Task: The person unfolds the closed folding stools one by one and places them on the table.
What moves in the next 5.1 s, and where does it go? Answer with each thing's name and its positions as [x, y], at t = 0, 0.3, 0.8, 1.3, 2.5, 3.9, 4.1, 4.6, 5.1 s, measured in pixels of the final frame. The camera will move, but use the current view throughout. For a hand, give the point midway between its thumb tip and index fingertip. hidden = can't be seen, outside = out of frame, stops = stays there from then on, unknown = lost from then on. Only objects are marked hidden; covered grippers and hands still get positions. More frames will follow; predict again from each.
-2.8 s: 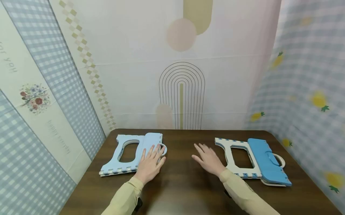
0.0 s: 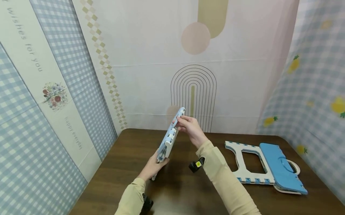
left hand: [168, 152] [173, 150] [171, 153] [168, 158] [158, 156] [143, 124] [156, 118] [161, 123] [164, 128]
right hand: [178, 118] [175, 114] [166, 116] [174, 146] [168, 156] [177, 124] [165, 116] [165, 121] [169, 128]

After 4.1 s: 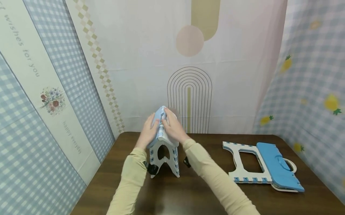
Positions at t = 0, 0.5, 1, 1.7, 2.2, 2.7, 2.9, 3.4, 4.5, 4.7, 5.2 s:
pale blue and white folding stool: [164, 140] [164, 141] [165, 142] [165, 148] [165, 147] [162, 150] stops
bright blue and white folding stool: [262, 165] [262, 165] [262, 165] [262, 165] [262, 165] [262, 165] [262, 165] [264, 171] [263, 161] [261, 157] [258, 151]
left hand: [156, 117] [162, 121] [165, 126] [165, 132] [165, 129] [204, 142] [225, 156] [250, 181] [250, 180] [248, 177] [250, 174]
right hand: [166, 114] [166, 118] [169, 125] [169, 133] [206, 137] [280, 161] [292, 164] [298, 173] [299, 153] [293, 144] [277, 129]

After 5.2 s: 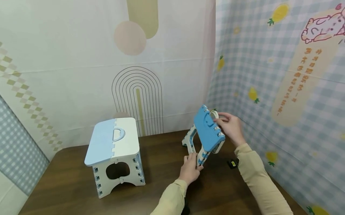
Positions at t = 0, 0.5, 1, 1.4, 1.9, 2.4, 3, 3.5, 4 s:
bright blue and white folding stool: [204, 139] [196, 140] [194, 143] [195, 143] [197, 143] [195, 144] [194, 144] [194, 145] hidden
left hand: [202, 159] [200, 160] [200, 162] [200, 162] [201, 163] [196, 163] [187, 162] [174, 129] unknown
right hand: [217, 116] [201, 115] [204, 126] [203, 154] [201, 155] [203, 154] [211, 149] [219, 128] unknown

